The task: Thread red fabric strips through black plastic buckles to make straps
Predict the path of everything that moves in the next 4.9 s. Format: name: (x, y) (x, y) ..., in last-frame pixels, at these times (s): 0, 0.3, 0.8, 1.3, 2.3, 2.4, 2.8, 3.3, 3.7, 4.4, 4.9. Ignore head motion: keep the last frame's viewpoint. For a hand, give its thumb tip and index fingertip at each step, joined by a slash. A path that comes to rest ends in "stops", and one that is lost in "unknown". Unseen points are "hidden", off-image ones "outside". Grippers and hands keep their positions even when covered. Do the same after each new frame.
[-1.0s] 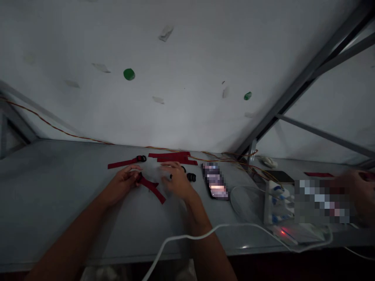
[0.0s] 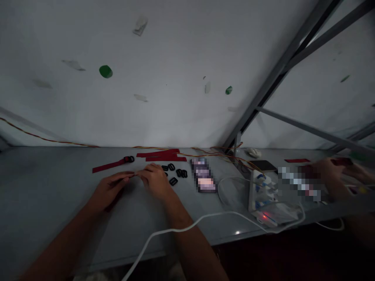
red fabric strip: (124, 184) (144, 168) (161, 144) (161, 158) stops
red fabric strip: (109, 165) (109, 165) (109, 165) (109, 165) (125, 184) (133, 188) (138, 183) (140, 191) (145, 197) (145, 187) (142, 194)
black plastic buckle: (125, 179) (119, 183) (151, 195) (162, 188) hidden hidden hidden hidden hidden hidden hidden
black plastic buckle: (131, 158) (131, 158) (131, 158) (131, 158) (139, 181) (143, 175) (146, 175) (145, 184) (149, 183) hidden hidden
left hand: (130, 178)/(134, 175) (132, 178)/(135, 174) (151, 194)/(158, 190) (159, 187)/(162, 178) (129, 182)/(129, 179) (135, 174)/(134, 172) (136, 175)/(139, 171) (138, 179)/(140, 181) (140, 179)/(140, 179) stops
right hand: (139, 175)/(135, 174) (159, 162)/(154, 160) (172, 141)/(169, 138) (179, 163)/(172, 156) (130, 183)/(129, 178) (137, 175)/(137, 171) (143, 169)/(143, 170) (143, 177)/(143, 177) (143, 174)/(143, 173) (141, 172)/(143, 167) (141, 178)/(144, 173)

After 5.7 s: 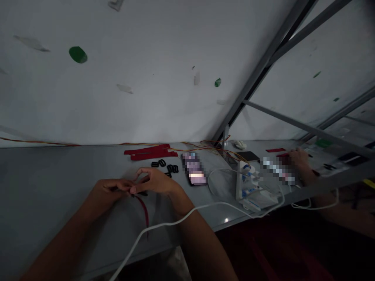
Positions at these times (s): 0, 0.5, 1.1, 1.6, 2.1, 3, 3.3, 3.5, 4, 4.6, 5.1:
red fabric strip: (142, 205) (149, 195) (150, 185) (143, 180) (135, 177) (138, 173) (140, 179) (141, 178) (143, 168) (139, 163) (136, 159)
black plastic buckle: hidden (140, 186) (140, 179) (135, 171) (139, 169) (152, 185) (152, 185) (152, 185) (152, 185) hidden hidden
black plastic buckle: hidden (132, 186) (132, 179) (128, 172) (131, 178) (125, 174) (125, 179) (128, 181) (132, 184) (156, 186) (159, 188)
left hand: (132, 190)/(130, 191) (130, 187)/(131, 182) (132, 182)/(130, 181) (128, 176)/(125, 177) (131, 181)/(128, 182) (123, 176)/(121, 175) (122, 178)/(126, 173) (124, 180)/(130, 173) (129, 184)/(129, 184) (153, 179)/(153, 174) (123, 168)/(128, 157)
right hand: (131, 192)/(134, 182) (134, 181)/(133, 179) (135, 171)/(134, 173) (137, 172)/(137, 172) (140, 169)/(143, 171) (155, 165)/(154, 160) (134, 182)/(130, 172) (136, 175)/(134, 172) (163, 154)/(160, 154) unknown

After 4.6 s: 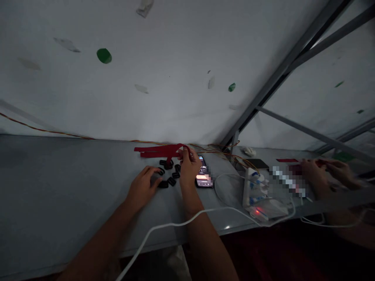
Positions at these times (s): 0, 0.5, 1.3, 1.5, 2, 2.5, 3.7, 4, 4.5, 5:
red fabric strip: (159, 154) hidden hidden hidden hidden hidden (156, 156) (140, 158) (116, 162) (116, 162)
red fabric strip: (149, 160) (146, 156) (154, 159) (149, 163) (145, 158) (149, 158) (125, 166) (89, 174) (86, 190) (107, 186)
left hand: (162, 177)/(161, 172) (133, 164)/(139, 154) (154, 163)/(154, 155) (142, 163)/(146, 157) (137, 163)/(142, 157) (138, 166)/(148, 156) (133, 171)/(139, 165) (105, 179)/(111, 168) (109, 194)/(111, 182) (136, 185)/(142, 180)

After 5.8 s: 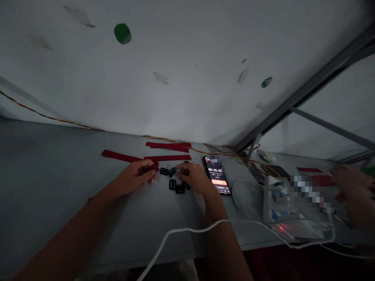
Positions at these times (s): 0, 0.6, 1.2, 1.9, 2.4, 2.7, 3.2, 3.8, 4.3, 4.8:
red fabric strip: (134, 178) (145, 168) (150, 169) (148, 169) (146, 171) (146, 171) (153, 169) (152, 175) (128, 193) (119, 200)
black plastic buckle: (172, 172) (162, 166) (166, 168) (158, 168) (160, 170) (160, 170) (160, 169) (158, 176) (156, 201) (158, 199)
black plastic buckle: (164, 171) (164, 171) (164, 171) (164, 171) (164, 171) (164, 171) (164, 171) (164, 171) (164, 171) (155, 174)
left hand: (157, 171)/(155, 177) (155, 168)/(148, 176) (154, 169)/(153, 174) (154, 167)/(154, 173) (157, 171)/(156, 174) (158, 173)/(155, 173) (158, 168)/(154, 172) (158, 173)/(153, 179) (143, 198)/(140, 194) (137, 203)/(143, 196)
right hand: (178, 176)/(175, 172) (161, 174)/(159, 168) (167, 172)/(166, 165) (162, 168)/(159, 164) (162, 172)/(161, 172) (160, 172)/(162, 173) (160, 170)/(162, 174) (160, 179)/(155, 174) (156, 203)/(157, 200) (156, 179)/(156, 173)

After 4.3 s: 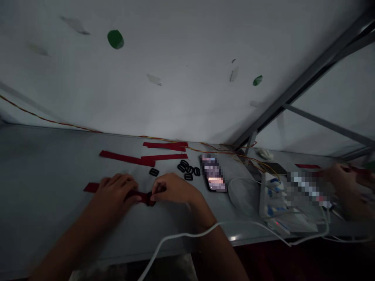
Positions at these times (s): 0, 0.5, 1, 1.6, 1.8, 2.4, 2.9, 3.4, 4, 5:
red fabric strip: (123, 192) (114, 199) (126, 199) (120, 199) (114, 201) (115, 203) (115, 208) (119, 208) (124, 209) (129, 209)
black plastic buckle: (150, 199) (152, 197) (158, 196) (154, 197) (153, 197) (148, 198) (151, 210) (157, 203) (159, 203) (161, 206)
black plastic buckle: (154, 172) (150, 173) (149, 172) (141, 171) (121, 182) (87, 203) (79, 208) (91, 217) (96, 213) (100, 211)
left hand: (138, 196)/(136, 193) (132, 201)/(138, 194) (122, 197)/(124, 192) (95, 199)/(99, 194) (92, 198)/(97, 188) (66, 201)/(79, 191) (73, 206)/(80, 196) (90, 207)/(95, 192) (92, 204)/(95, 197) (107, 210)/(113, 198)
right hand: (151, 201)/(152, 198) (151, 177)/(152, 172) (151, 178)/(149, 174) (141, 174)/(141, 174) (119, 182)/(121, 180) (96, 204)/(97, 194) (95, 207)/(95, 204) (104, 210)/(103, 207) (105, 211)/(103, 211) (104, 214)/(104, 211)

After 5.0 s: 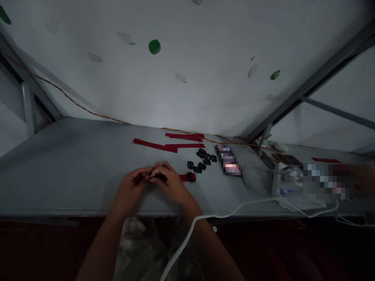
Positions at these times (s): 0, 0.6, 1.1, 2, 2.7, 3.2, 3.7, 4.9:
red fabric strip: (167, 178) (160, 180) (158, 174) (159, 170) (153, 178) (134, 181) (138, 183) (141, 183)
black plastic buckle: (192, 177) (180, 170) (171, 165) (164, 164) (160, 178) (162, 178) (170, 179) (174, 179)
black plastic buckle: (147, 177) (154, 175) (147, 180) (156, 177) (146, 179) (153, 178) (156, 179) (157, 181)
left hand: (152, 177)/(153, 171) (154, 175)/(152, 173) (155, 180)/(155, 175) (155, 176)/(155, 174) (146, 177)/(144, 173) (113, 183)/(114, 182) (123, 177)/(122, 171) (155, 184)/(159, 176)
right hand: (151, 179)/(151, 177) (163, 173)/(166, 171) (151, 190)/(152, 188) (159, 177)/(157, 179) (144, 189)/(143, 173) (149, 187)/(151, 173) (156, 188)/(158, 169) (170, 179)/(171, 179)

